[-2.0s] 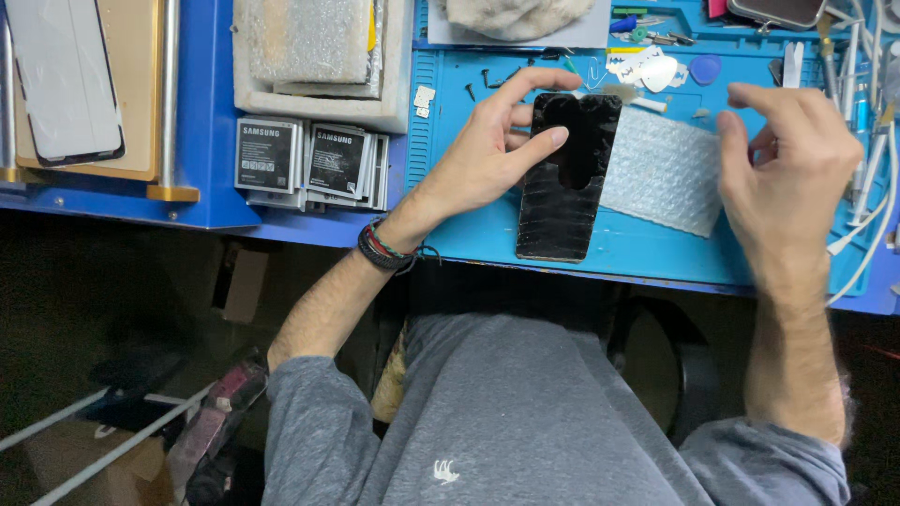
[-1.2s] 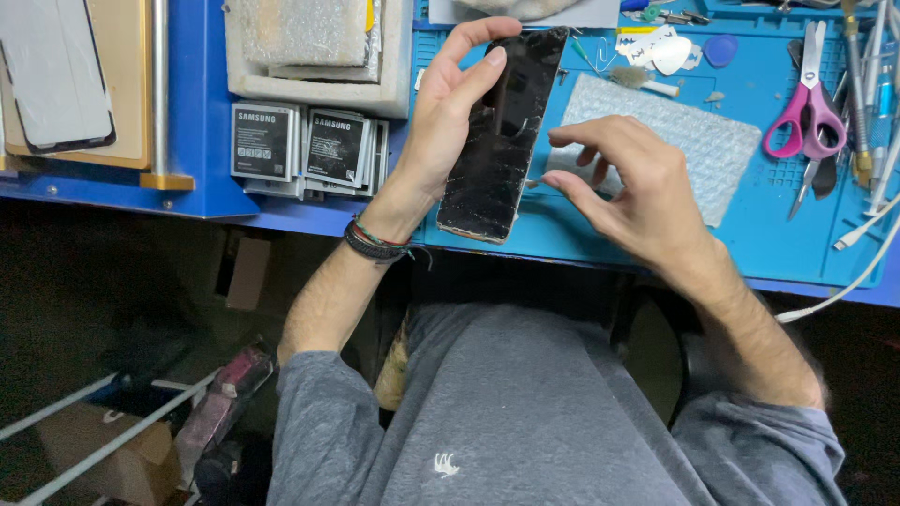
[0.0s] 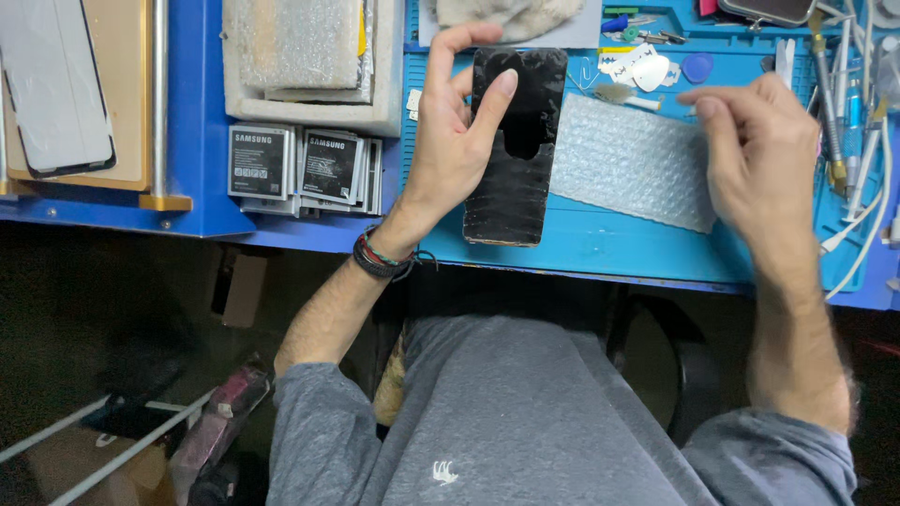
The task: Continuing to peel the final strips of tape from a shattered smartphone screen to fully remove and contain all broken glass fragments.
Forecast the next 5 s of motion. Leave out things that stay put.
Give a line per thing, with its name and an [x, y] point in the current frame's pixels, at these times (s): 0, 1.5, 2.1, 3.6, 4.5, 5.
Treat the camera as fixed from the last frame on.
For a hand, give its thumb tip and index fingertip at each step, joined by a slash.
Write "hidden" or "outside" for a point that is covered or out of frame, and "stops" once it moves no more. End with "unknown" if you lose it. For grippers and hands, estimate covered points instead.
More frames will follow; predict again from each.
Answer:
shattered black smartphone screen: [515, 146] [594, 155] [585, 180] stops
left hand: [513, 76]/[496, 37] [601, 159]/[561, 159] [555, 159]/[559, 161] [552, 175]/[567, 165] [549, 147]/[559, 164] [548, 161]/[556, 159]
right hand: [705, 96]/[684, 93] [622, 111]/[634, 111] [595, 141]/[619, 91] [575, 161]/[583, 158] [562, 172]/[576, 157] [564, 171]/[575, 164]

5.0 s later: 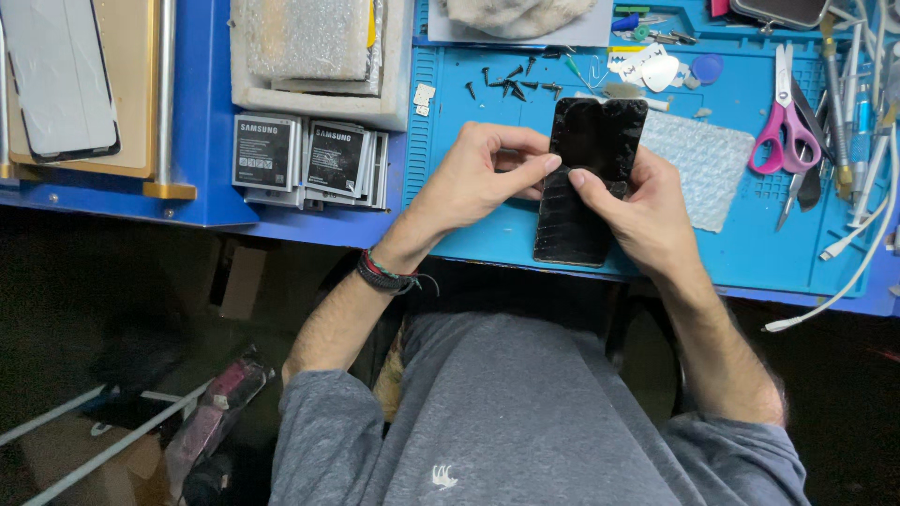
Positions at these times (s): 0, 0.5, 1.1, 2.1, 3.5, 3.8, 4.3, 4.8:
left hand: [556, 161]/[564, 159] [560, 155]/[565, 166] [554, 164]/[560, 161] [553, 164]/[560, 155] [546, 183]/[570, 161] [549, 182]/[571, 148] stops
right hand: [571, 171]/[583, 164] [582, 161]/[585, 161] [571, 174]/[581, 159] [568, 170]/[581, 161] [574, 149]/[611, 115] [564, 159]/[600, 115] [564, 165]/[596, 115] [563, 174]/[593, 114]

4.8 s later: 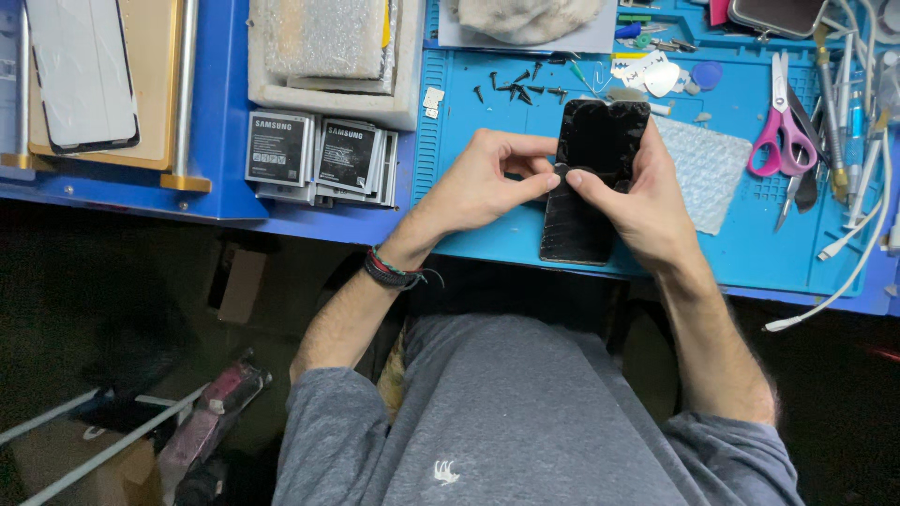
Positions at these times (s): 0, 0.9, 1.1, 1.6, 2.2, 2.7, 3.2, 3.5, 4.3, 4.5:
left hand: [555, 181]/[575, 142] [552, 177]/[571, 147] [555, 170]/[575, 149] [563, 161]/[568, 163] [571, 151]/[573, 161] [560, 169]/[570, 150] [570, 161]/[560, 160] [565, 175]/[565, 166] [565, 180]/[575, 153] [570, 187]/[577, 150]
right hand: [569, 173]/[598, 116] [580, 169]/[602, 124] [571, 181]/[600, 118] [575, 175]/[609, 118] [579, 177]/[610, 118] [572, 177]/[602, 124] [571, 177]/[601, 122] [573, 176]/[600, 123] [588, 155]/[603, 120] [578, 157]/[600, 118]

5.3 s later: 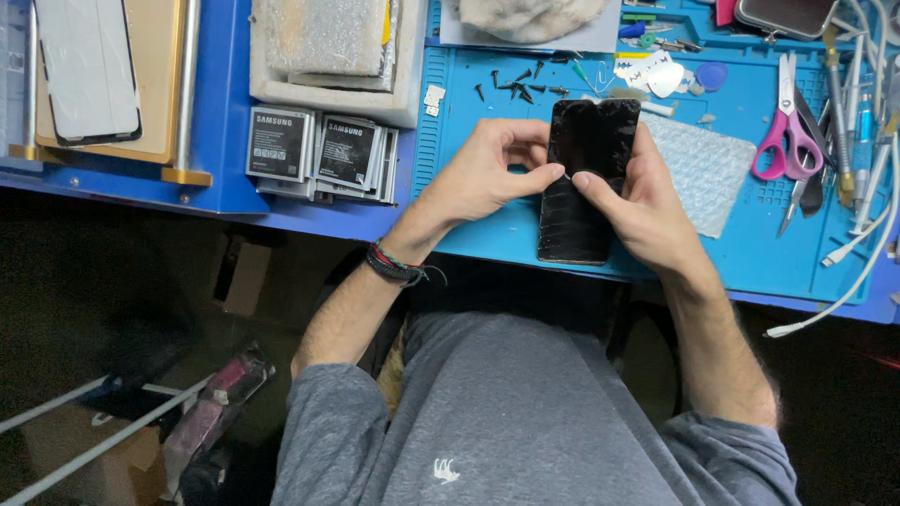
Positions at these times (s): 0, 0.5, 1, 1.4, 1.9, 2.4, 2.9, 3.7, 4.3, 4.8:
left hand: [561, 172]/[563, 164] [558, 165]/[574, 149] [558, 178]/[580, 144] [561, 160]/[573, 145] [563, 174]/[575, 149] [563, 158]/[577, 139] [561, 179]/[580, 135] [565, 139]/[549, 157] [558, 133]/[541, 170] [554, 138]/[550, 166]
right hand: [581, 171]/[594, 120] [592, 160]/[598, 117] [573, 185]/[592, 120] [583, 172]/[603, 117] [580, 168]/[603, 118] [575, 180]/[598, 119] [573, 174]/[598, 114] [605, 154]/[636, 89] [553, 155]/[561, 170] [561, 166]/[565, 178]

